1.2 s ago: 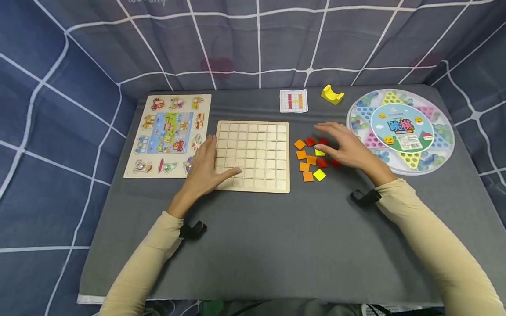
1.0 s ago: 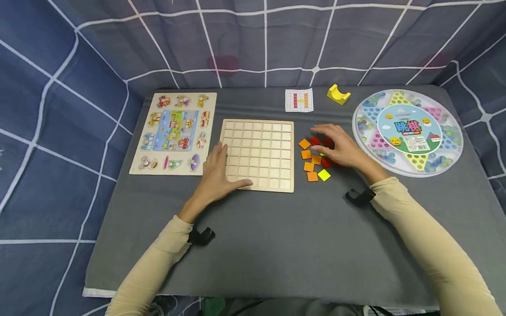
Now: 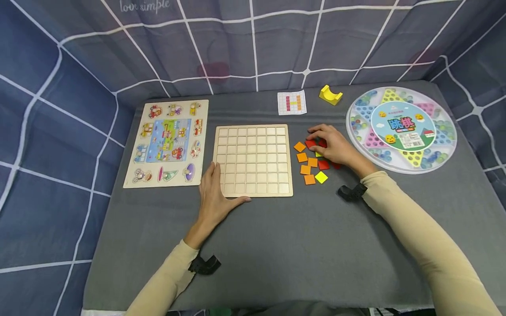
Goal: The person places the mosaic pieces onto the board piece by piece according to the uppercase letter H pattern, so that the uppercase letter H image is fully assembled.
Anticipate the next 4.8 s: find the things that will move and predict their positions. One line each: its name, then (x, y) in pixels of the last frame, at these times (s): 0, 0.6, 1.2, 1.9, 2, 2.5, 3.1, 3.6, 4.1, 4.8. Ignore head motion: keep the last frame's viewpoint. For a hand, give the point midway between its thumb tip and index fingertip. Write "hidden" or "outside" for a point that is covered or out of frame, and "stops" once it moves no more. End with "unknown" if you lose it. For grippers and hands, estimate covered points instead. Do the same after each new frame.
red square mosaic tile: (311, 143) (310, 144) (309, 144) (307, 142) (307, 142) (269, 136) (240, 138) stops
right hand: (308, 144) (307, 145) (306, 145) (306, 144) (305, 144) (267, 138) (238, 140) stops

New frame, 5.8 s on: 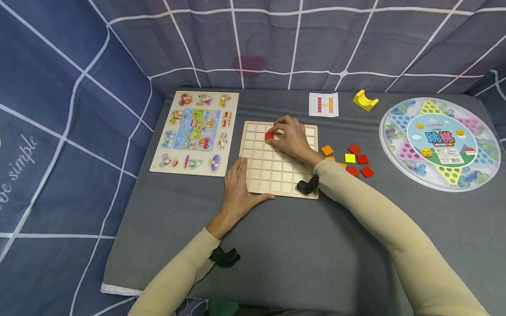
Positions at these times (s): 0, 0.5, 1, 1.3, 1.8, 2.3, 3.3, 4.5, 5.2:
red square mosaic tile: (352, 170) (352, 170) (352, 170) (352, 170) (353, 168) (352, 168) (352, 168) (273, 143) (268, 145)
right hand: (266, 137) (275, 137) (339, 155) (355, 169) (354, 171) (354, 172) (354, 171) (271, 145) (266, 146)

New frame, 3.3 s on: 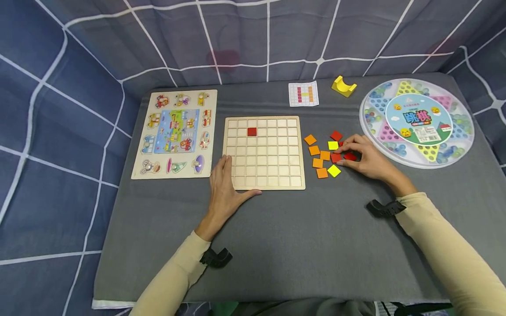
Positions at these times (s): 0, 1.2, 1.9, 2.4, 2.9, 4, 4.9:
red square mosaic tile: (336, 157) (256, 138) (251, 141) stops
right hand: (338, 160) (254, 140) (250, 142) (249, 143) (249, 143) (331, 132) (328, 133)

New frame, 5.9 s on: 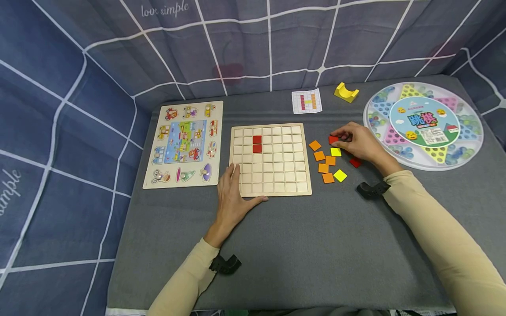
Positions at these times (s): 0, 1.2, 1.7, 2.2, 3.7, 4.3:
red square mosaic tile: (334, 139) (328, 138) (286, 140) (257, 153) stops
right hand: (333, 139) (326, 138) (284, 142) (254, 153) (253, 158) (252, 158)

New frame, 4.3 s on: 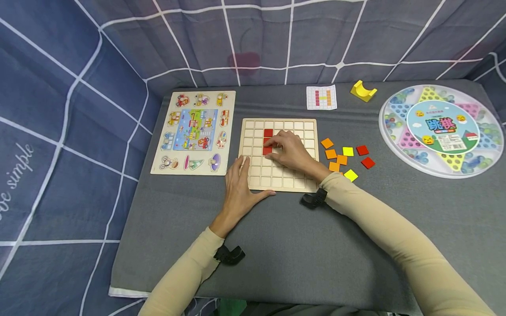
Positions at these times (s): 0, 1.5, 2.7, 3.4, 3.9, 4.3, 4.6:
red square mosaic tile: (362, 150) hidden (357, 146) (356, 146) (356, 145) (356, 145) (337, 142)
right hand: (263, 152) (350, 146) (355, 145) (356, 145) (356, 145) (355, 145) (336, 142)

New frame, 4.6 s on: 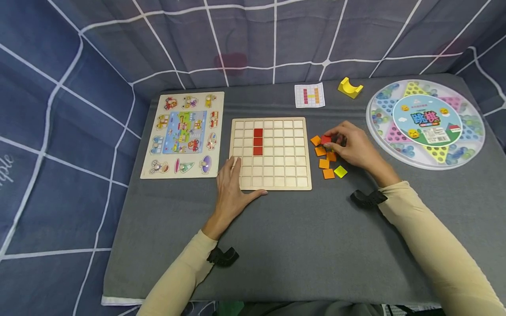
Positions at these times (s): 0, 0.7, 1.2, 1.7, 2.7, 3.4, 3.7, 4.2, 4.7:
red square mosaic tile: (326, 140) (261, 157) (258, 158) stops
right hand: (325, 140) (260, 158) (256, 160) (255, 163) (255, 162) (255, 162) (262, 160) (334, 155) (358, 159)

